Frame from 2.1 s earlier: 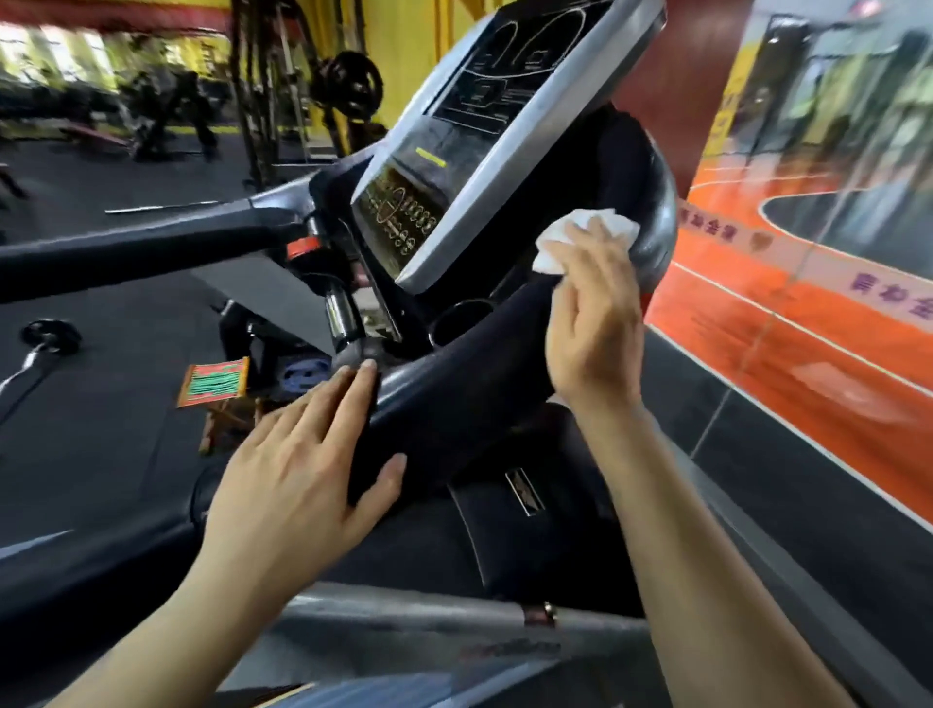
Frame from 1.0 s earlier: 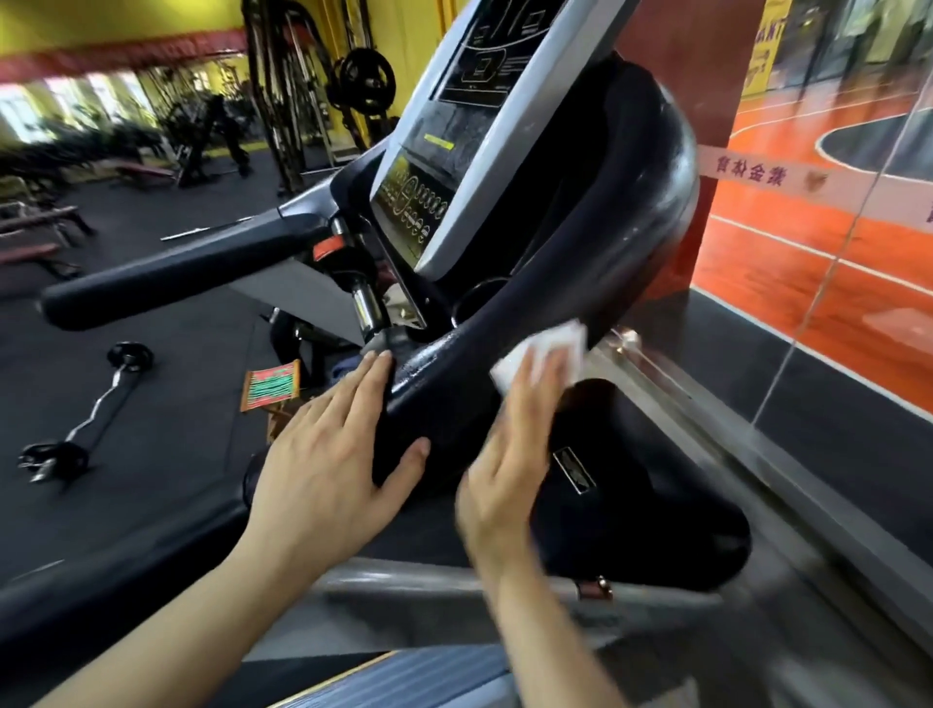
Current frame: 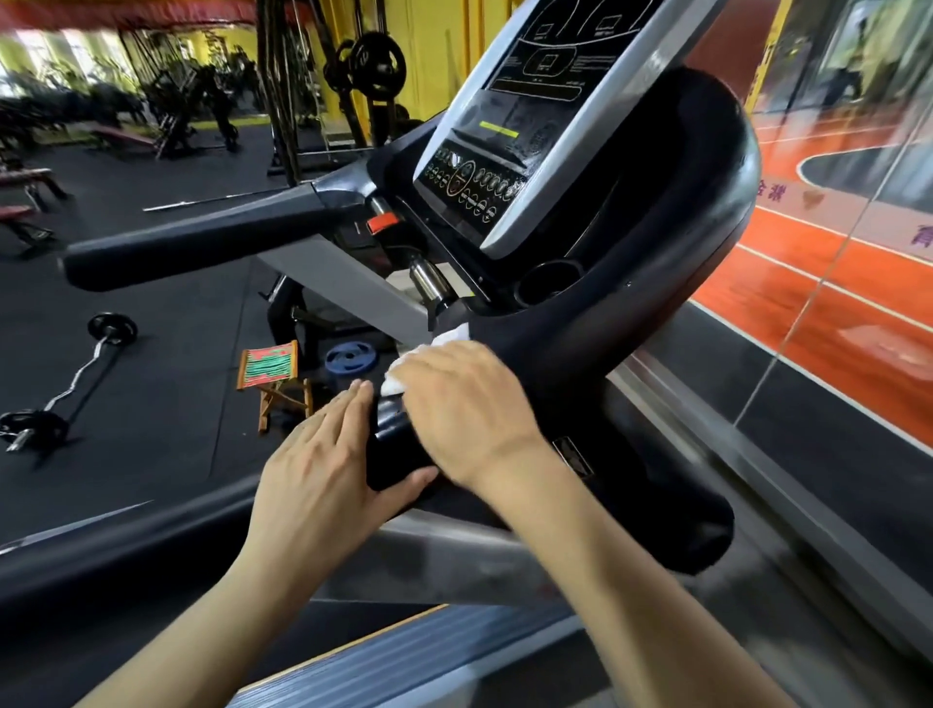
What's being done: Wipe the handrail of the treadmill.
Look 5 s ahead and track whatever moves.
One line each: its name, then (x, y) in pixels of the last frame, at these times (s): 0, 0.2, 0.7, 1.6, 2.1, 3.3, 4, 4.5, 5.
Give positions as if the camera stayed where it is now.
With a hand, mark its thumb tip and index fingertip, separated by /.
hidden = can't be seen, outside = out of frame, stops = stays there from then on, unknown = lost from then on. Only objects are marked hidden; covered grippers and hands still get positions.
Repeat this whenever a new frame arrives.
white cleaning wipe: (427, 355) (574, 300) (608, 346) (476, 345) (447, 391) (315, 430) (75, 531) (4, 550) outside
left hand: (428, 470)/(362, 397) (429, 463)/(362, 396) (427, 481)/(369, 393) (347, 528)/(301, 425) (321, 534)/(259, 466) (69, 638)/(58, 519) (20, 653)/(1, 547) (8, 652)/outside outside
right hand: (416, 388)/(403, 391) (570, 356)/(565, 300) (567, 387)/(599, 345) (461, 385)/(442, 354) (431, 454)/(427, 397) (302, 457)/(283, 445) (49, 562)/(77, 529) outside outside

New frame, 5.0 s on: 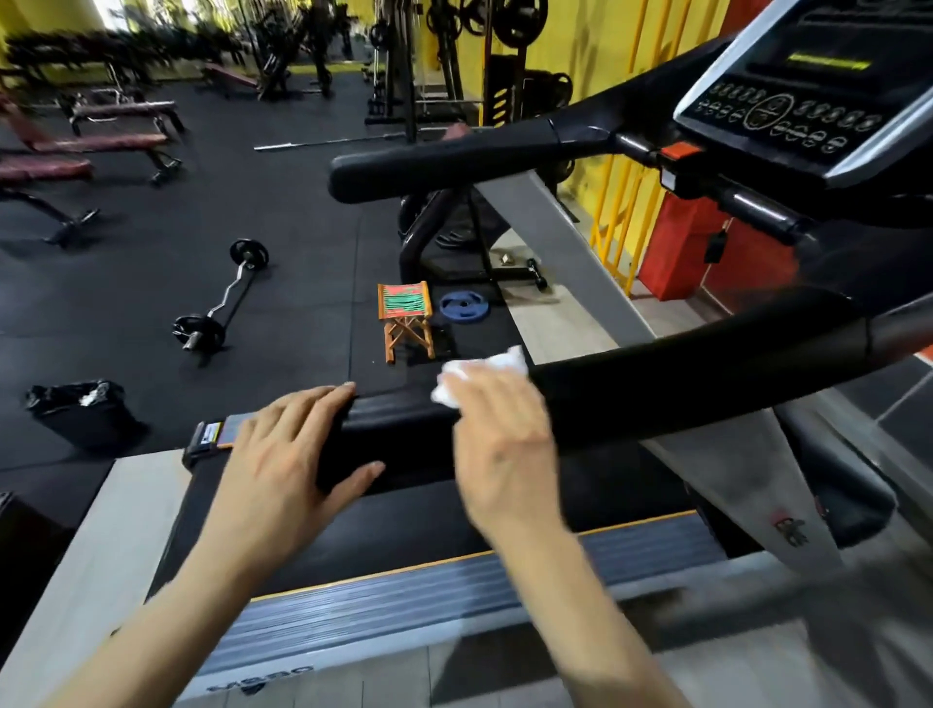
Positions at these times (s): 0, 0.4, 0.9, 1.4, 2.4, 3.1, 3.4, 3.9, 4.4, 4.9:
white cleaning wipe: (480, 374) (492, 373) (321, 396) (429, 405) (743, 393) (791, 399) outside outside (921, 340) (728, 335)
left hand: (376, 463)/(348, 392) (285, 489)/(277, 418) (213, 480)/(258, 435) (251, 448)/(290, 405) (621, 411)/(635, 354) (764, 364)/(782, 313) (771, 365)/(792, 313) (768, 364)/(783, 313) (758, 361)/(779, 309) (485, 426)/(482, 365)
right hand: (484, 407)/(460, 387) (481, 404)/(468, 376) (322, 432)/(306, 396) (421, 446)/(424, 405) (691, 413)/(776, 396) (740, 411)/(817, 385) outside outside (877, 381)/outside (721, 374)/(712, 334)

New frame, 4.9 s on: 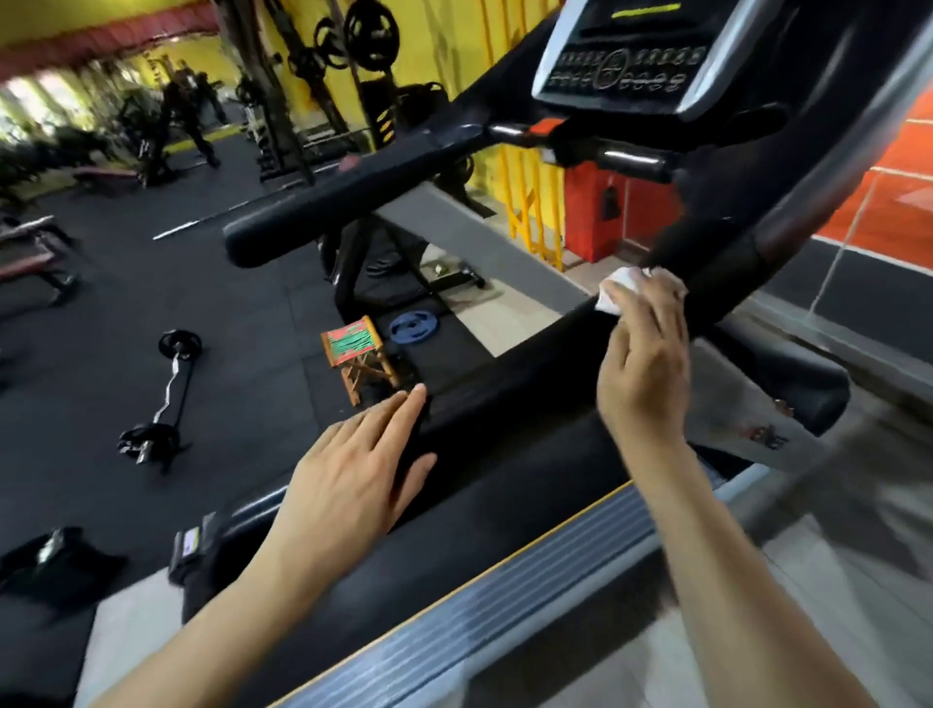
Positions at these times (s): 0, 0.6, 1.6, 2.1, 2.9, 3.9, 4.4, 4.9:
white cleaning wipe: (630, 288) (202, 546) (354, 491) (422, 467) (579, 407) (690, 333) (755, 246) (880, 153)
left hand: (429, 453)/(411, 392) (189, 615)/(205, 527) unknown
right hand: (636, 326)/(616, 290) (209, 593)/(191, 547) unknown

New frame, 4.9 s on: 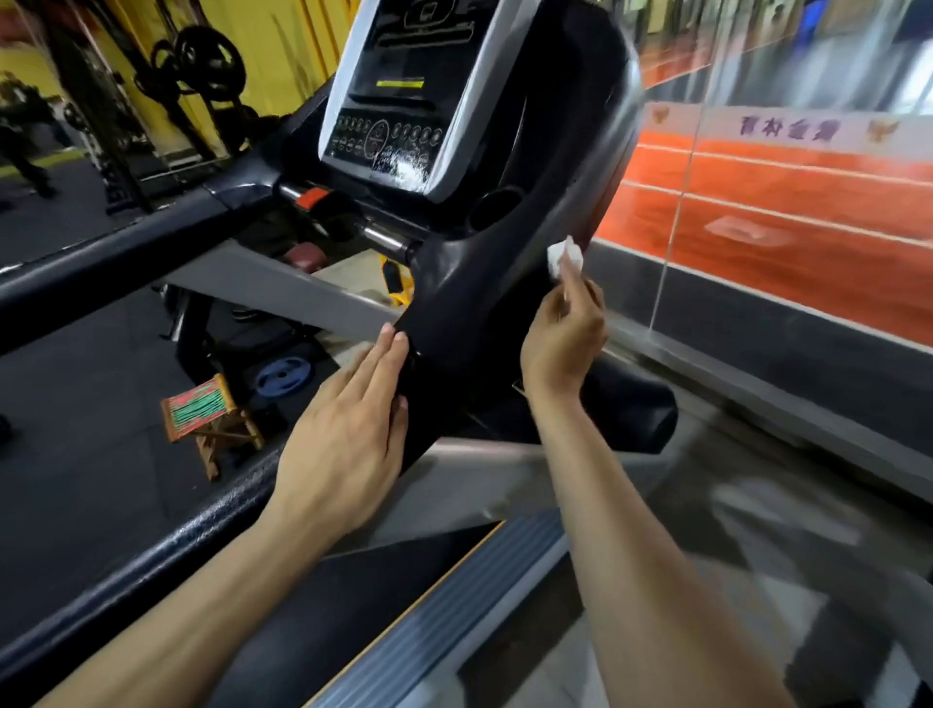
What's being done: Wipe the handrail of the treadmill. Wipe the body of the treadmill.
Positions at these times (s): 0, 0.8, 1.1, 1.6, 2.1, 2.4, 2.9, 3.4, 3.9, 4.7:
white cleaning wipe: (564, 258) (406, 485) (459, 494) (389, 540) (439, 457) (511, 448) (538, 454) (540, 489) (511, 525) (502, 503)
left hand: (401, 396)/(399, 337) (278, 591)/(317, 513) (263, 601)/(317, 523) (287, 610)/(336, 535) (356, 585)/(388, 535) (357, 581)/(395, 527) (410, 534)/(428, 491) (412, 526)/(435, 496) (410, 549)/(429, 511) (418, 550)/(433, 510)
right hand: (558, 297)/(566, 257) (383, 526)/(397, 488) (428, 537)/(455, 492) (348, 560)/(386, 531) (434, 498)/(432, 456) (520, 474)/(507, 438) (532, 488)/(545, 450) (525, 506)/(544, 479) (485, 536)/(512, 509) (476, 519)/(498, 486)

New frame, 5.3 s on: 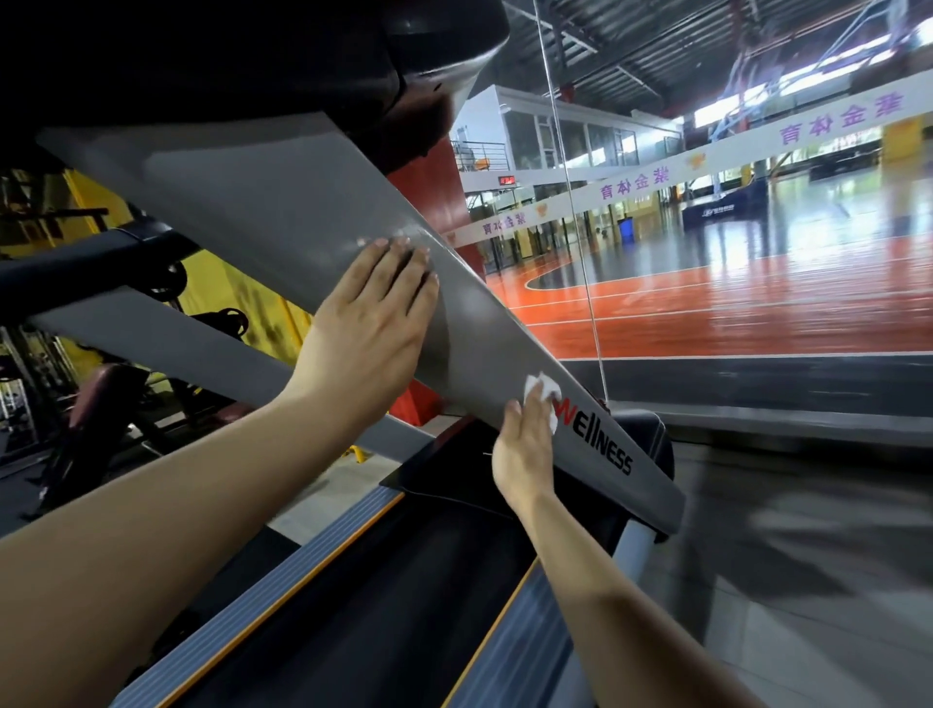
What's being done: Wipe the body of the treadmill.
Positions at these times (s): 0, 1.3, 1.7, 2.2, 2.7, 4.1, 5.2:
white cleaning wipe: (542, 396) (549, 362) (523, 381) (564, 379) (582, 377) (582, 449) (611, 406)
left hand: (415, 307)/(422, 258) (495, 325)/(509, 279) (497, 327)/(505, 282) (549, 355)/(550, 326) (554, 354)/(543, 335) (552, 353)/(538, 340) (592, 392)/(576, 381)
right hand: (515, 401)/(533, 380) (528, 397)/(543, 359) (486, 430)/(508, 382) (539, 413)/(552, 372) (593, 380)/(576, 373) (568, 482)/(576, 447) (622, 419)/(602, 406)

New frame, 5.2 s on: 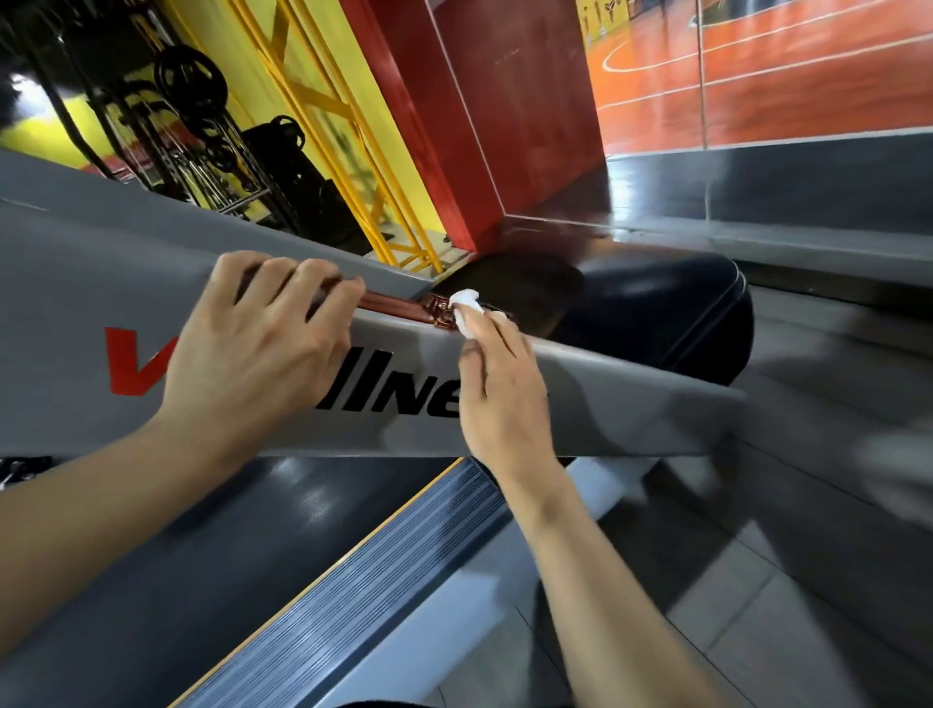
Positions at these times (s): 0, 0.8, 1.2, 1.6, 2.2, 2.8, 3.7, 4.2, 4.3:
white cleaning wipe: (466, 309) (607, 348) (711, 380) (747, 383) (745, 403) (695, 433) (638, 389) (546, 345) (615, 366)
left hand: (338, 303)/(331, 269) (575, 375)/(573, 343) (634, 385)/(632, 366) (624, 387)/(633, 360) (630, 382)/(639, 358) (630, 377)/(636, 355) (542, 428)/(580, 378) (480, 415)/(505, 361) (451, 412)/(481, 354)
right hand: (475, 341)/(457, 307) (620, 375)/(597, 346) (709, 396)/(703, 376) (737, 382)/(720, 385) (735, 401)/(742, 397) (665, 439)/(695, 426) (631, 412)/(638, 380) (529, 388)/(546, 345) (585, 394)/(613, 363)

